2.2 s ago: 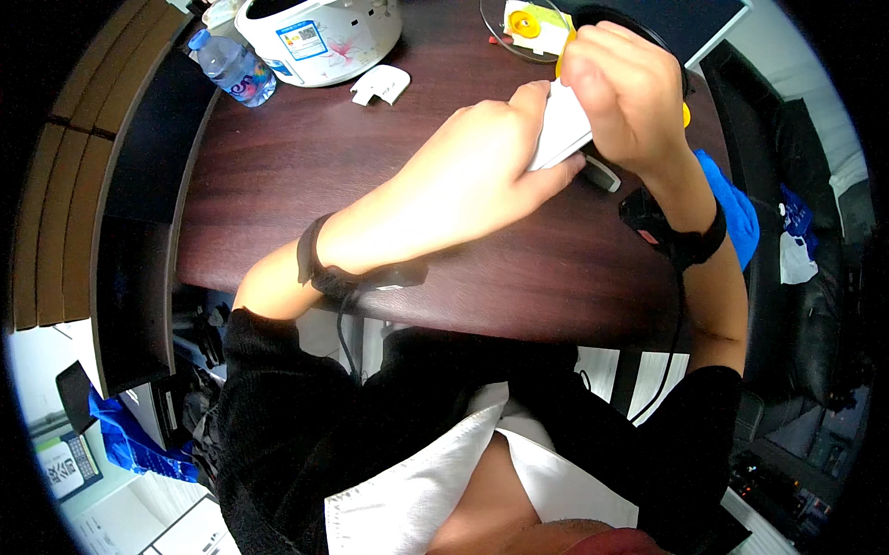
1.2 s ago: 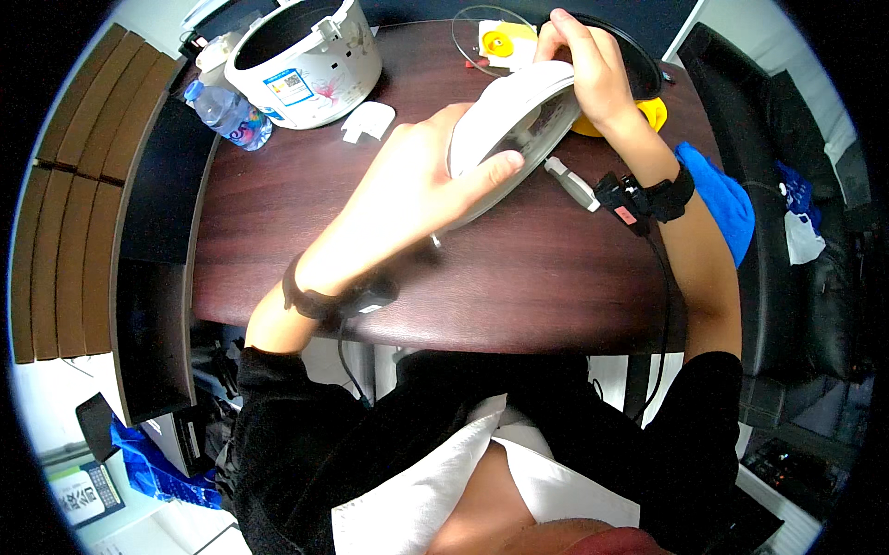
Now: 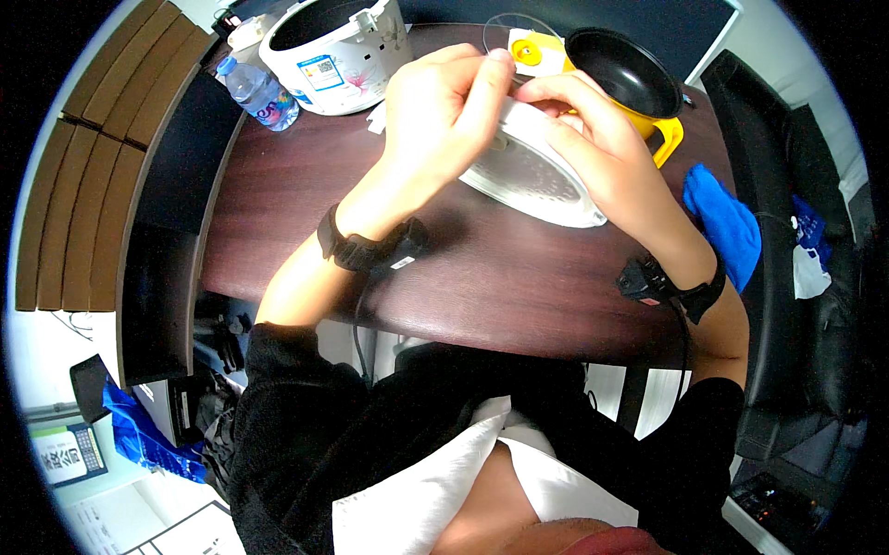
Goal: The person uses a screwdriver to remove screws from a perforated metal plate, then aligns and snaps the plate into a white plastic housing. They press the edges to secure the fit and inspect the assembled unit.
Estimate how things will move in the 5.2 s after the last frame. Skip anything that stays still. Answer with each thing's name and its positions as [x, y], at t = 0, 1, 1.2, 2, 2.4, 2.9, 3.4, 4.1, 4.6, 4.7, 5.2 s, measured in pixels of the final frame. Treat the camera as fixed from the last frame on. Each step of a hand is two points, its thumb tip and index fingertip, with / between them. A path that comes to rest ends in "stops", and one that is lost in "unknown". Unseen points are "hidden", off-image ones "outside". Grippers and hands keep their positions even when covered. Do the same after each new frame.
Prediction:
white rice cooker lid with perforated metal plate: [525, 161] [543, 247] [532, 230] [461, 232] [475, 230] [470, 229] [488, 216] [477, 173] [472, 129] [459, 130] [403, 164]
left hand: [502, 60]/[499, 87] [542, 181]/[534, 160] [519, 178]/[513, 158] [443, 201]/[442, 155] [475, 256]/[473, 196] [479, 229]/[463, 195] [485, 138]/[474, 166] [479, 121]/[481, 139] [460, 155]/[442, 115] [463, 163]/[437, 117] [399, 134]/[385, 112]
right hand: [537, 115]/[522, 107] [497, 117]/[495, 117] [487, 111]/[490, 123] [451, 219]/[447, 193] [474, 233]/[486, 215] [498, 203]/[495, 180] [527, 191]/[519, 151] [498, 101]/[508, 103] [485, 23]/[492, 55] [471, 22]/[485, 61] [366, 81]/[420, 92]

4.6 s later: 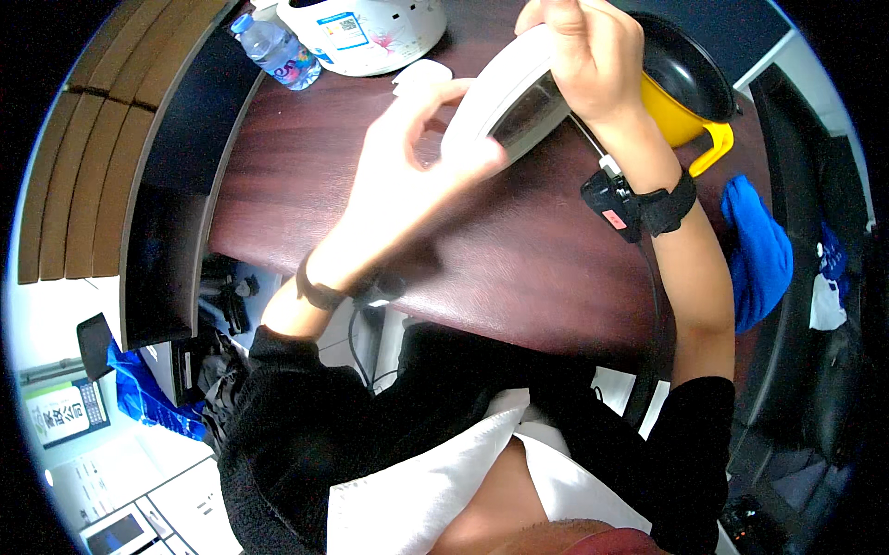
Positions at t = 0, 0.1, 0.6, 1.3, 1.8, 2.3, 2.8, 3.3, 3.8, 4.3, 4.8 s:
white rice cooker lid with perforated metal plate: [510, 104] [494, 104] [426, 136] [441, 126] [466, 122] [450, 118] [438, 123] [409, 124] [394, 137] [383, 142] [396, 148]
left hand: [492, 132]/[475, 85] [495, 141]/[469, 87] [424, 102]/[409, 76] [441, 108]/[423, 66] [466, 105]/[462, 65] [426, 101]/[413, 62] [435, 92]/[430, 47] [379, 92]/[370, 62] [399, 103]/[385, 66] [359, 63]/[356, 83] [371, 50]/[385, 73]
right hand: outside/[540, 23] outside/[531, 29] [388, 39]/[452, 56] [438, 91]/[452, 59] [470, 92]/[480, 64] [508, 80]/[505, 59] [451, 83]/[458, 55] [451, 89]/[457, 58] [408, 105]/[420, 75] [381, 116]/[397, 82] [385, 132]/[398, 88]

